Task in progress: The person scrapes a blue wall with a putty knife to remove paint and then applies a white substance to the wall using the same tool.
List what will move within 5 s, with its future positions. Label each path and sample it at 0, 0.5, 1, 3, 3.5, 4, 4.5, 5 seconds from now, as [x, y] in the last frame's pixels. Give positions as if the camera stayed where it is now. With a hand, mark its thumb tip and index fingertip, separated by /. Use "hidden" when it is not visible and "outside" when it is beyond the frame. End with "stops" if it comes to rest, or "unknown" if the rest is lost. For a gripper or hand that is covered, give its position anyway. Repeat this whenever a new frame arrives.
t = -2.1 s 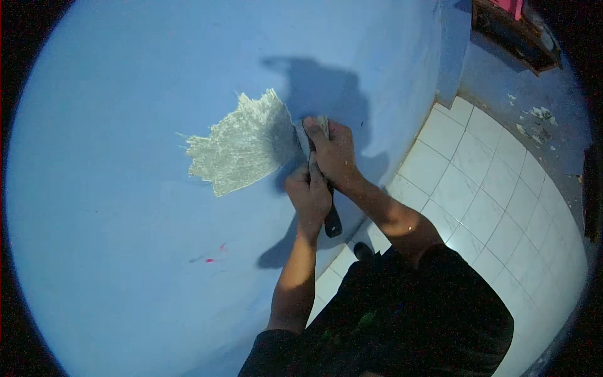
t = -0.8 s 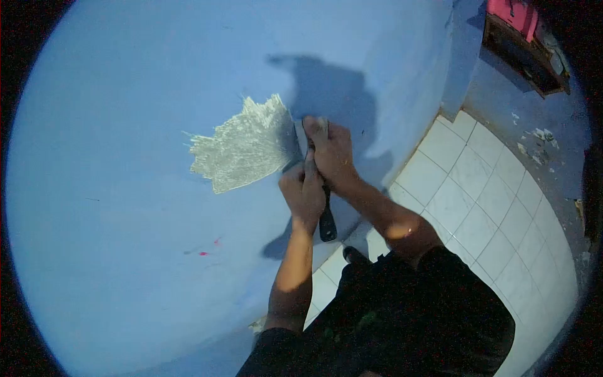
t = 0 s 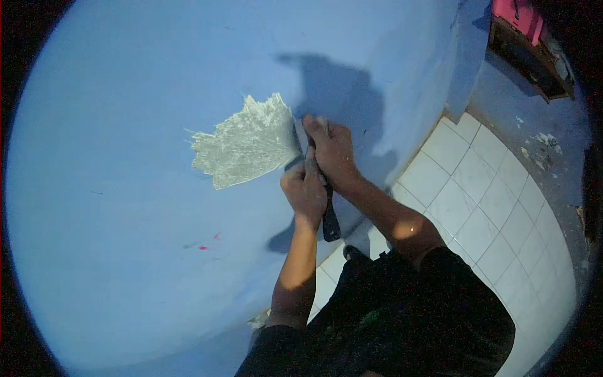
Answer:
putty knife with black handle: [319, 175] [320, 178] [318, 159] [371, 316] [409, 320] [406, 323] [328, 229] [277, 199]
left hand: [310, 149]/[315, 172] [310, 149]/[319, 171] [308, 132]/[316, 157] [371, 311]/[373, 313] [415, 316]/[408, 313] [406, 315]/[401, 319] [306, 223]/[330, 225] [267, 195]/[286, 198]
right hand: [305, 117]/[309, 137] [304, 118]/[305, 139] [308, 100]/[307, 124] [475, 279]/[478, 277] [508, 249]/[506, 253] [471, 189]/[469, 188] [359, 211]/[354, 204] [246, 173]/[253, 174]

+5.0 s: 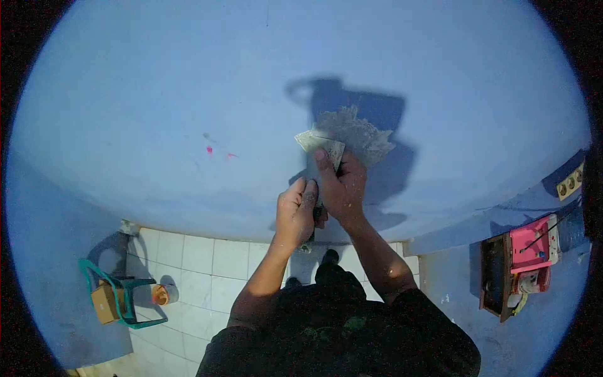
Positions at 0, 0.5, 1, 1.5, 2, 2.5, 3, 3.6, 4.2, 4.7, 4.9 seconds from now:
putty knife with black handle: [317, 191] [318, 182] [317, 179] [317, 181] [320, 172] [316, 174] [314, 178] [310, 185] [311, 175] stops
left hand: [314, 181]/[321, 197] [314, 175]/[322, 191] [314, 169]/[321, 189] [314, 171]/[318, 194] [316, 163]/[319, 188] [313, 165]/[315, 190] [312, 168]/[315, 192] [310, 173]/[316, 194] [311, 167]/[314, 190] [312, 167]/[314, 185] [311, 169]/[313, 182]
right hand: [322, 155]/[320, 158] [326, 152]/[323, 163] [330, 146]/[322, 155] [330, 148]/[321, 157] [332, 142]/[324, 149] [331, 141]/[323, 153] [331, 142]/[321, 156] [325, 148]/[319, 167] [327, 143]/[317, 157] stops

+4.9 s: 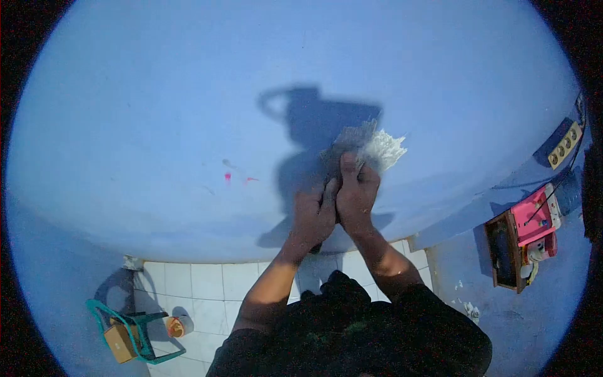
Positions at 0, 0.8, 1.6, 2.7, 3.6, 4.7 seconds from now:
putty knife with black handle: [336, 189] [334, 192] [328, 196] [335, 191] [260, 363] [240, 375]
left hand: [333, 182]/[334, 194] [332, 180]/[335, 202] [328, 185]/[331, 202] [335, 173]/[338, 204] [265, 355]/[266, 358] [244, 368]/[246, 370]
right hand: [348, 154]/[336, 171] [344, 155]/[334, 167] [338, 159]/[328, 171] [347, 149]/[340, 167] [390, 335]/[392, 337] [363, 354]/[361, 358]

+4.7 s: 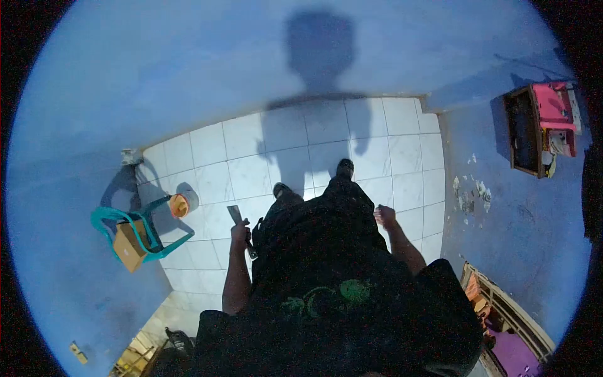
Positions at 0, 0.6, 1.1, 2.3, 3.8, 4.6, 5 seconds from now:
putty knife with black handle: [242, 231] [212, 178] [329, 99] outside outside outside outside
left hand: [247, 220]/[249, 223] [207, 162]/[214, 171] [349, 91]/[349, 102] outside outside outside outside
right hand: [379, 204]/[377, 209] [358, 194]/[358, 196] [354, 136]/[347, 148] outside outside outside outside

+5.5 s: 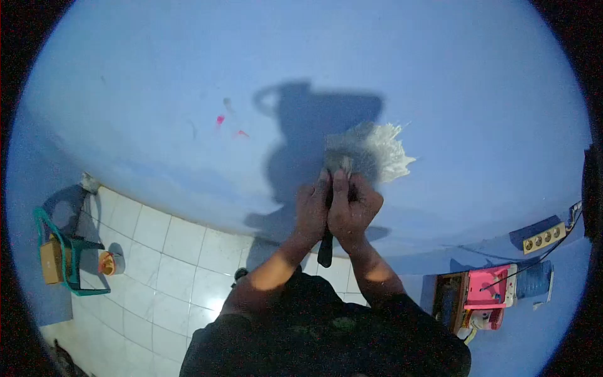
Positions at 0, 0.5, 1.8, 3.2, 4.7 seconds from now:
putty knife with black handle: [332, 201] [334, 197] [335, 198] [337, 194] [327, 253]
left hand: [328, 176]/[335, 194] [331, 173]/[336, 197] [329, 168]/[335, 194] [326, 163]/[337, 189] [327, 241]/[329, 249]
right hand: [345, 171]/[344, 193] [345, 171]/[344, 188] [347, 169]/[347, 189] [347, 166]/[349, 185] [343, 230]/[336, 238]

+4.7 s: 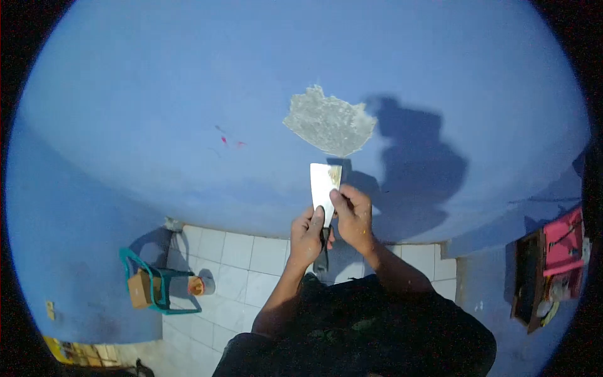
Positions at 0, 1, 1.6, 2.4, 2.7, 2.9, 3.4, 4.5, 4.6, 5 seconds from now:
putty knife with black handle: [324, 218] [255, 237] [260, 287] outside outside outside [274, 269] [307, 222] [309, 223] [332, 240]
left hand: [320, 206]/[331, 215] [263, 238]/[260, 245] [272, 283]/[271, 292] unknown
right hand: [332, 193]/[332, 203] [246, 353]/[226, 331] outside outside outside outside outside/[213, 374] [296, 306]/[302, 298] [349, 290]/[356, 284] [421, 303]/[421, 302]

